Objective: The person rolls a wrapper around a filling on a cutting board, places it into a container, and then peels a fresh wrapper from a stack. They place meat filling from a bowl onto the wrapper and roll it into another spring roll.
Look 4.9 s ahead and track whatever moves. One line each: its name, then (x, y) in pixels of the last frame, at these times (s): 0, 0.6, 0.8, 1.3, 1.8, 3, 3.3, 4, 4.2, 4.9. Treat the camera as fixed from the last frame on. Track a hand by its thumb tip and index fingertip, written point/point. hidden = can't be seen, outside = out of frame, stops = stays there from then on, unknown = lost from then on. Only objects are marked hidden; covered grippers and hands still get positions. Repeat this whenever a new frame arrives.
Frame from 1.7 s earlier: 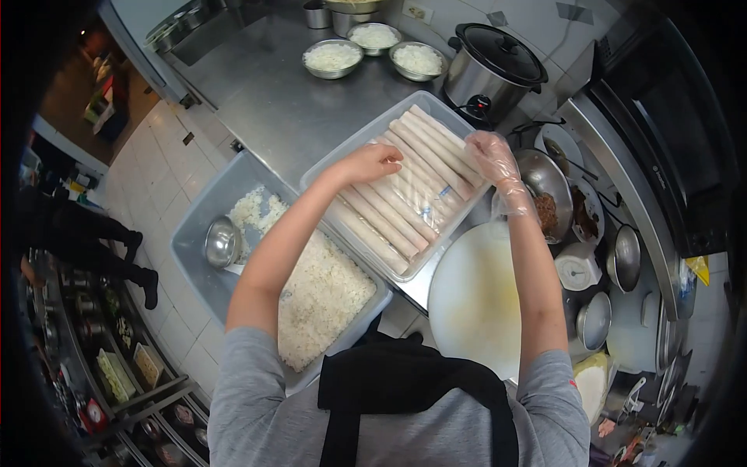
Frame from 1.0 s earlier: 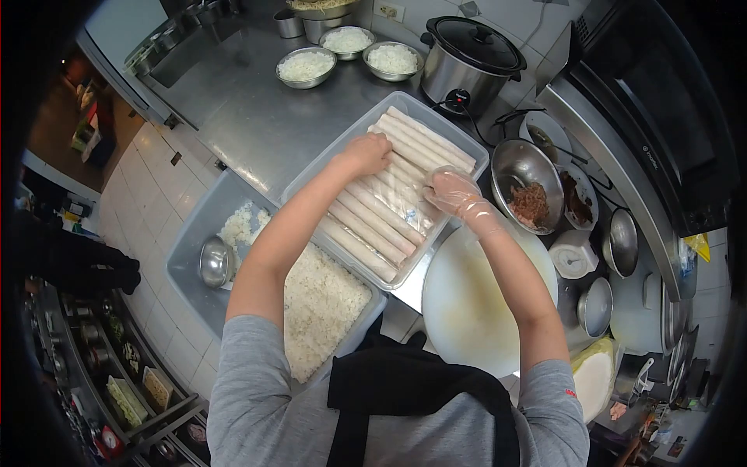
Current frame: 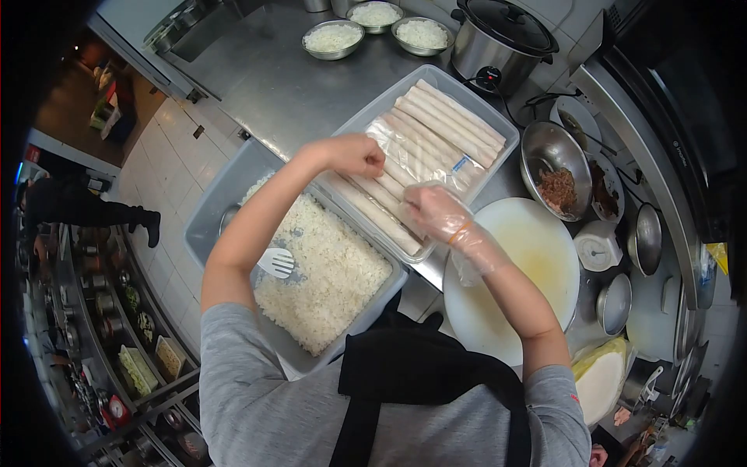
left hand: (375, 177)/(372, 174) (363, 167)/(365, 163) (363, 162)/(365, 161) (367, 157)/(372, 155) (385, 156)/(386, 155) (397, 141)/(375, 147) (387, 154)/(381, 138) (387, 163)/(364, 135) (400, 175)/(373, 143) (362, 290)/(329, 262)
right hand: (408, 207)/(414, 205) (405, 209)/(410, 203) (410, 196)/(417, 193) (414, 195)/(421, 191) (405, 194)/(411, 186) (394, 171)/(400, 177) (406, 173)/(407, 167) (404, 188)/(405, 164) (405, 189)/(404, 163) (390, 236)/(396, 196)

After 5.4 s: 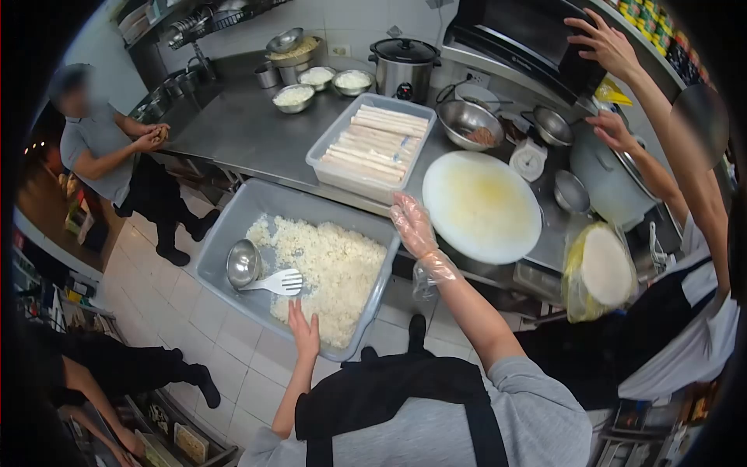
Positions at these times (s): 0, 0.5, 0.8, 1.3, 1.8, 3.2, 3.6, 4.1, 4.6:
left hand: (316, 315)/(296, 300) (344, 328)/(329, 307) (379, 352)/(364, 325) (359, 338)/(384, 340) (339, 361)/(357, 364) outside outside (238, 365)/(235, 353) (270, 363)/(276, 344)
right hand: (391, 212)/(394, 195) (471, 334)/(470, 332) (464, 418)/(464, 414) (458, 459)/(463, 460) (486, 444)/(482, 448) (435, 420)/(439, 419) (422, 422)/(428, 424) (423, 444)/(424, 447) (422, 426)/(426, 426)

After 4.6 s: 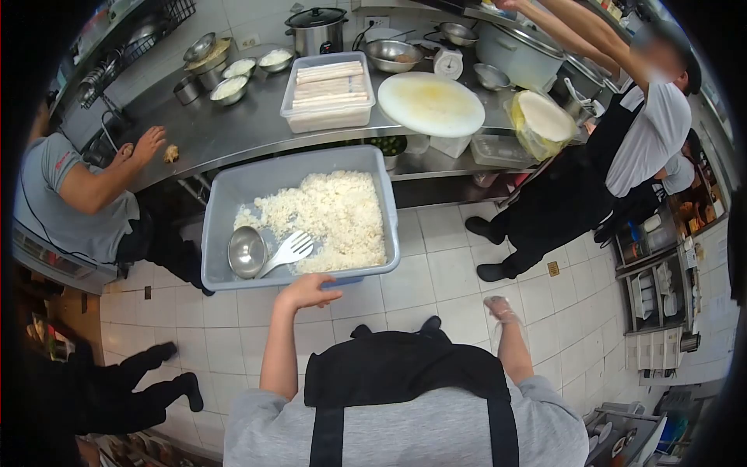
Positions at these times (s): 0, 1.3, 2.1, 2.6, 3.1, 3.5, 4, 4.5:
left hand: (340, 295)/(332, 281) (418, 201)/(403, 185) (411, 116)/(402, 104) (559, 85)/(565, 78) (517, 110)/(515, 112) (524, 113)/(518, 109) (532, 109)/(529, 104) (546, 117)/(536, 118)
right hand: (483, 301)/(485, 303) (477, 68)/(475, 60) outside/(451, 2) (531, 74)/(536, 78) (534, 122)/(534, 109) (533, 128)/(533, 109) (544, 114)/(542, 114) (543, 112)/(541, 114)

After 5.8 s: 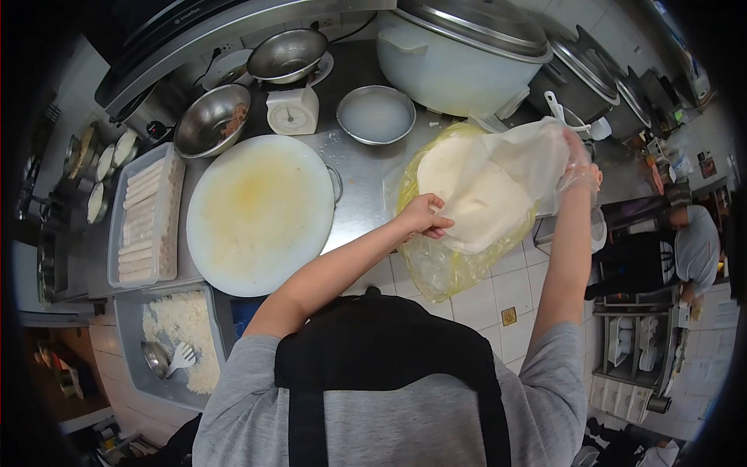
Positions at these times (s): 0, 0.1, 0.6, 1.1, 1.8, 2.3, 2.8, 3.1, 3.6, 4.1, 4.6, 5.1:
thin round spring roll wrapper: (504, 175) (510, 173) (507, 184) (490, 198) (617, 179) (286, 227) (220, 231) (229, 226) (259, 220) (256, 226) (256, 211) (262, 213)
left hand: (451, 223)/(445, 209) (452, 222)/(445, 209) (457, 188)/(454, 164) (483, 187)/(479, 156) (492, 176)/(487, 142) (260, 199)/(295, 188) (173, 228)/(196, 211) (192, 237)/(195, 232) (213, 210)/(213, 211) (228, 206)/(236, 183) (209, 235)/(199, 210) (203, 233)/(191, 217)
right hand: (562, 129)/(553, 130) (576, 121)/(568, 123) (561, 136)/(561, 134) (504, 153)/(504, 146) (624, 159)/(624, 163) (332, 197)/(327, 186) (230, 198)/(237, 203) (211, 195)/(222, 190) (274, 132)/(282, 130) (301, 189)/(306, 191) (308, 157)/(299, 175) (300, 194)/(307, 181)

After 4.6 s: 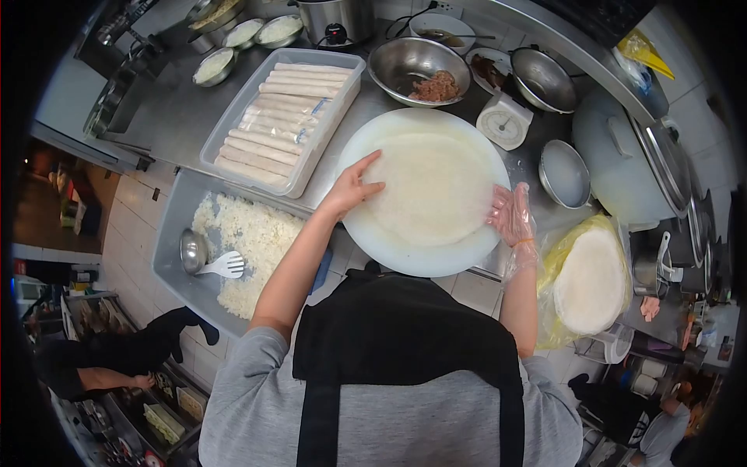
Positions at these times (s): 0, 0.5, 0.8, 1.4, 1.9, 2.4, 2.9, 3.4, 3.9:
portion of minced meat filling: hidden hidden hidden (427, 91) (409, 92) (408, 93) (409, 84) (405, 87) (543, 73)
left hand: (384, 185)/(381, 151) (365, 175)/(353, 149) (359, 175)/(351, 150) (397, 92)/(378, 73) (397, 96)/(378, 72) (393, 96)/(376, 71) (390, 96)/(374, 72) (386, 81)/(378, 70) (389, 110)/(378, 103)
right hand: (522, 183)/(490, 184) (482, 201)/(488, 192) (497, 200)/(500, 195) (455, 75)/(456, 73) (416, 93)/(418, 97) (403, 100)/(410, 102) (404, 91)/(412, 95) (402, 81)/(397, 86) (559, 64)/(548, 56)

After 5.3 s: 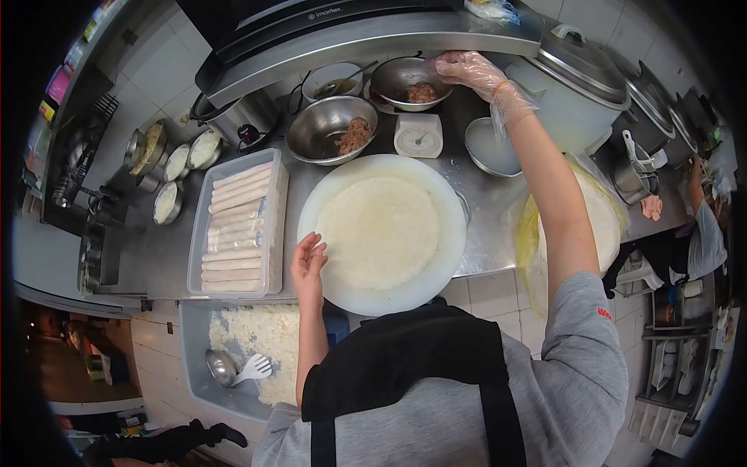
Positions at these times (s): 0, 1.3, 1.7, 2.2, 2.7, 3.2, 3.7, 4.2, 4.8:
small steel weighing bowl: (411, 83) (411, 83) (411, 83) (411, 83) (411, 83) (411, 83) (408, 82) (414, 86) (429, 93)
left hand: (318, 249)/(312, 235) (310, 246)/(304, 230) (334, 189)/(326, 171) (333, 171)/(323, 162) (334, 169)/(331, 157) (353, 155)/(346, 135) (381, 88)/(369, 87) (393, 100)/(380, 87) (399, 117)/(391, 101)
right hand: (437, 66)/(432, 63) (354, 118)/(356, 118) (366, 123)/(369, 123) (365, 122)/(366, 121) (341, 127)/(339, 118) (415, 85)/(419, 83) (432, 72)/(431, 69) (423, 79)/(431, 80) (406, 110)/(413, 95)

